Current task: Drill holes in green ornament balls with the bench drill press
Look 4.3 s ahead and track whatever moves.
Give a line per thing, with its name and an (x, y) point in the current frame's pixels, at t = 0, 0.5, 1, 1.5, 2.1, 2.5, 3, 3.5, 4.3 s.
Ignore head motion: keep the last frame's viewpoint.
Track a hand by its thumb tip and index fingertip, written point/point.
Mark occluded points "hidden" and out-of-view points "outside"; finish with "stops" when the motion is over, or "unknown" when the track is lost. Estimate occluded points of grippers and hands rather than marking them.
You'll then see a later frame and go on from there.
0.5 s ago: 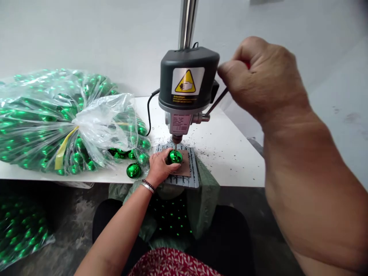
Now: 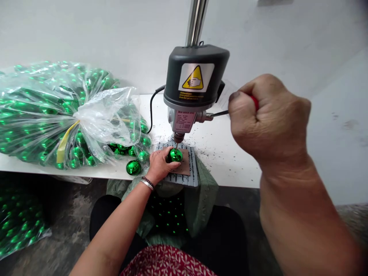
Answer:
drill press feed lever with red knob: (228, 112) (226, 120) (220, 125) (219, 126) (227, 100) (228, 100) (225, 101) stops
shiny green ornament ball: (133, 168) (133, 168) (133, 168) (133, 168) (133, 168) (133, 168) (164, 161) (169, 157) (168, 153)
left hand: (178, 163)/(174, 149) (178, 163)/(174, 149) (178, 164)/(174, 149) (178, 164)/(175, 150) (146, 176)/(147, 166) (138, 171)/(132, 160) (167, 168)/(161, 153) (171, 160)/(172, 150) (171, 156)/(167, 147)
right hand: (239, 95)/(236, 105) (239, 103)/(239, 130) (230, 121)/(226, 137) (229, 119)/(228, 135) (239, 59)/(236, 81) (242, 55)/(236, 81) (237, 53)/(248, 77) stops

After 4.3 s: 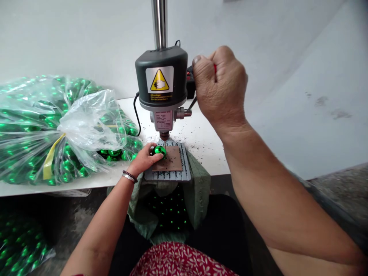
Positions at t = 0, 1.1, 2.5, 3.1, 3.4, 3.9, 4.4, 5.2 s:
drill press feed lever with red knob: (195, 100) (197, 99) (192, 131) (198, 96) stops
shiny green ornament ball: (159, 153) (166, 156) (167, 155) (171, 188) hidden hidden hidden hidden
shiny green ornament ball: (133, 156) (133, 156) (133, 156) (133, 156) (133, 156) (131, 166) (150, 164) (162, 154)
left hand: (162, 155)/(158, 147) (168, 163)/(168, 148) (169, 164)/(168, 149) (153, 178)/(154, 164) (132, 163)/(135, 154) (138, 168)/(131, 158) (154, 166)/(149, 154) (163, 161)/(163, 148)
right hand: (195, 54)/(210, 73) (198, 63)/(209, 81) (194, 134)/(199, 138) (200, 68)/(206, 80) (198, 61)/(208, 78) (201, 66)/(208, 78) (199, 66)/(208, 78) (197, 66)/(211, 77)

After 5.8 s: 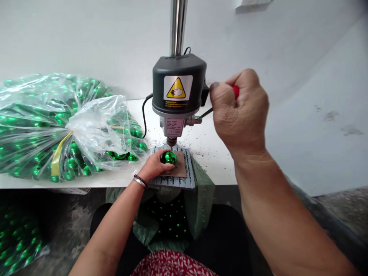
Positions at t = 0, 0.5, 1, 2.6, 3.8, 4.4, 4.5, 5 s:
drill press feed lever with red knob: (211, 110) (211, 116) (214, 115) (211, 117) (207, 125) (205, 133) (206, 133) (211, 113)
right hand: (214, 83)/(225, 96) (218, 97)/(220, 107) (215, 99)/(220, 107) (217, 97)/(227, 107) (213, 123)/(219, 128) (209, 136)/(212, 141) (209, 139)/(211, 143) (216, 94)/(219, 103)

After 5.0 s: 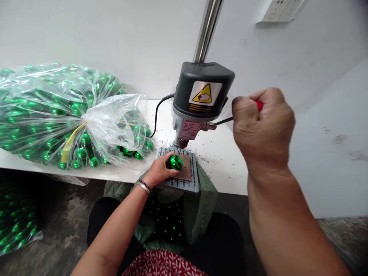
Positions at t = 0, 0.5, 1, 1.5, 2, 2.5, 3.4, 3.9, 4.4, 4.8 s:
drill press feed lever with red knob: (231, 119) (232, 118) (232, 118) (232, 118) (232, 117) (231, 117) (232, 118) (231, 119) (228, 126) (226, 130)
shiny green ornament ball: (175, 163) (175, 188) (171, 203) (173, 209) hidden hidden hidden hidden hidden hidden
shiny green ornament ball: hidden hidden hidden hidden hidden (161, 172) (172, 160) (176, 161) stops
left hand: (178, 172)/(178, 157) (171, 200)/(180, 178) (173, 221)/(177, 188) (165, 210)/(168, 184) (133, 153)/(130, 150) (161, 171)/(161, 161) (176, 165)/(175, 154) (181, 167)/(178, 153) stops
right hand: (240, 101)/(241, 110) (244, 88)/(239, 104) (244, 97)/(241, 105) (247, 96)/(240, 105) (243, 96)/(239, 104) (242, 94)/(244, 104) (243, 92)/(249, 104) (238, 96)/(245, 106) (236, 116)/(240, 122) (234, 127)/(235, 133)

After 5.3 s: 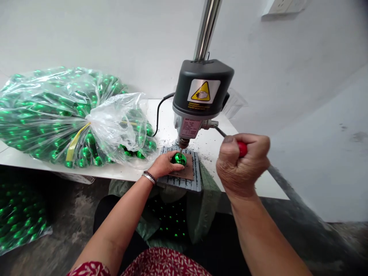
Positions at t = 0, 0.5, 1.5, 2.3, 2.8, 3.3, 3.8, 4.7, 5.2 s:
drill press feed lever with red knob: (224, 135) (233, 115) (232, 115) (231, 115) (231, 116) (231, 116) (231, 120) (224, 129) (223, 135)
shiny green ornament ball: hidden hidden (145, 161) (157, 162) (172, 160) (176, 159) (179, 160) stops
left hand: (183, 168)/(183, 157) (182, 176)/(181, 164) (146, 166)/(143, 155) (160, 164)/(158, 154) (175, 162)/(172, 154) (179, 163)/(177, 151) (184, 167)/(182, 153) (184, 167)/(184, 157) (184, 167)/(183, 157)
right hand: (227, 141)/(230, 144) (240, 92)/(245, 102) (245, 90)/(244, 101) (238, 91)/(243, 102) (237, 90)/(246, 100) (239, 90)/(251, 99) (237, 100)/(246, 108) (234, 126)/(238, 133) (225, 141)/(229, 145)

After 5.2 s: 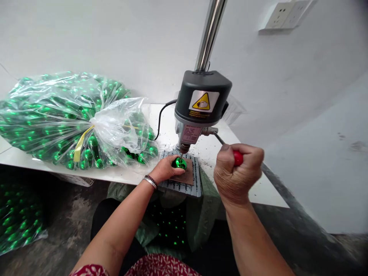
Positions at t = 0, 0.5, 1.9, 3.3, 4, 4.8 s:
drill press feed lever with red knob: (222, 142) (230, 123) (230, 123) (228, 127) (224, 137) (224, 137)
shiny green ornament ball: hidden hidden (160, 172) (179, 164) stops
left hand: (184, 172)/(183, 162) (182, 177)/(182, 163) (161, 170)/(158, 162) (181, 172)/(179, 159) stops
right hand: (224, 148)/(227, 152) (233, 103)/(238, 112) (233, 103)/(240, 110) (235, 112)/(239, 120) (229, 139)/(232, 144) (228, 134)/(231, 138)

